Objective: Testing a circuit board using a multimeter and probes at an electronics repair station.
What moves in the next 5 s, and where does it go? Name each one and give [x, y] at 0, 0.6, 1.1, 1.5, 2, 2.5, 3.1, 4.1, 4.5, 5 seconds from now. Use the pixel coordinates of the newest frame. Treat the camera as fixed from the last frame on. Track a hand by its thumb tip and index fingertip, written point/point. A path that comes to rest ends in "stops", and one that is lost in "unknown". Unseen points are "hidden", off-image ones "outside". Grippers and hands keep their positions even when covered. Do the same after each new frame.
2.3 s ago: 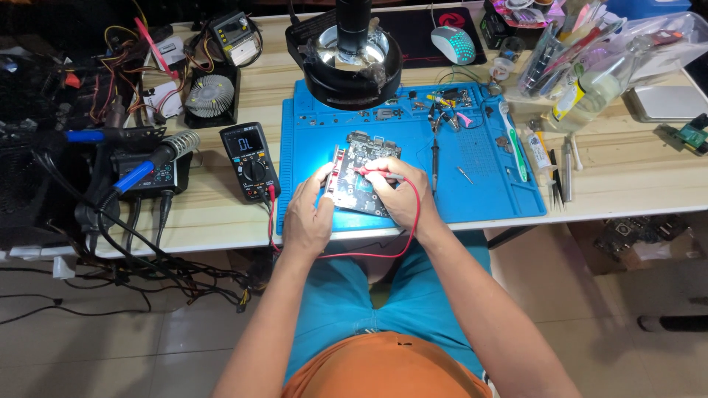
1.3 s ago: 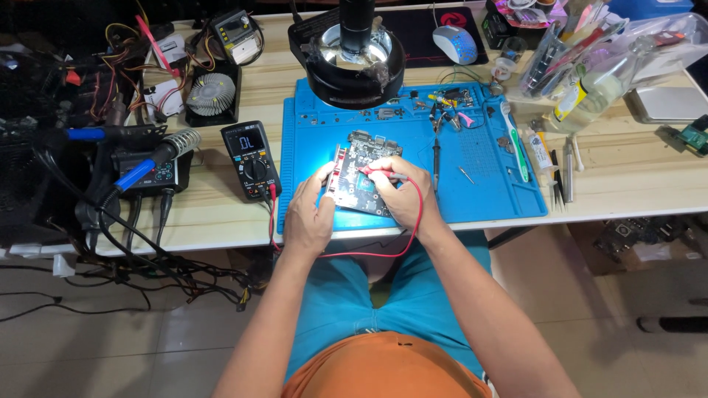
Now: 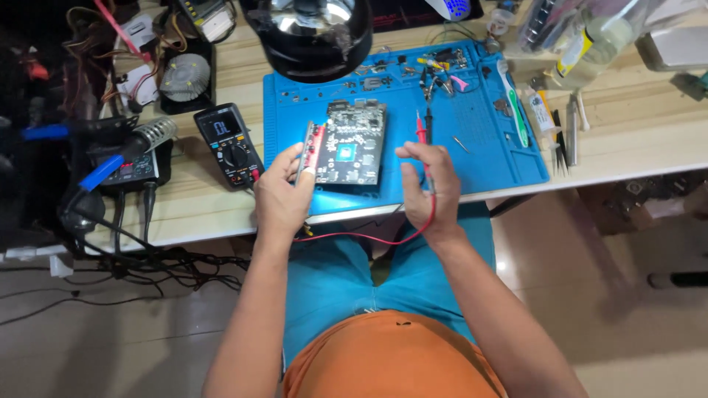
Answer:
black circuit board with red-edged riser: [346, 145] [327, 137] [347, 147] stops
red multimeter probe: [424, 144] [413, 153] [419, 152] [405, 153] [374, 153] [369, 157] stops
right hand: [407, 161]/[407, 145] [397, 170]/[395, 152] [410, 163]/[399, 147] [398, 165]/[386, 146] [364, 153]/[363, 152] [360, 157]/[355, 154] stops

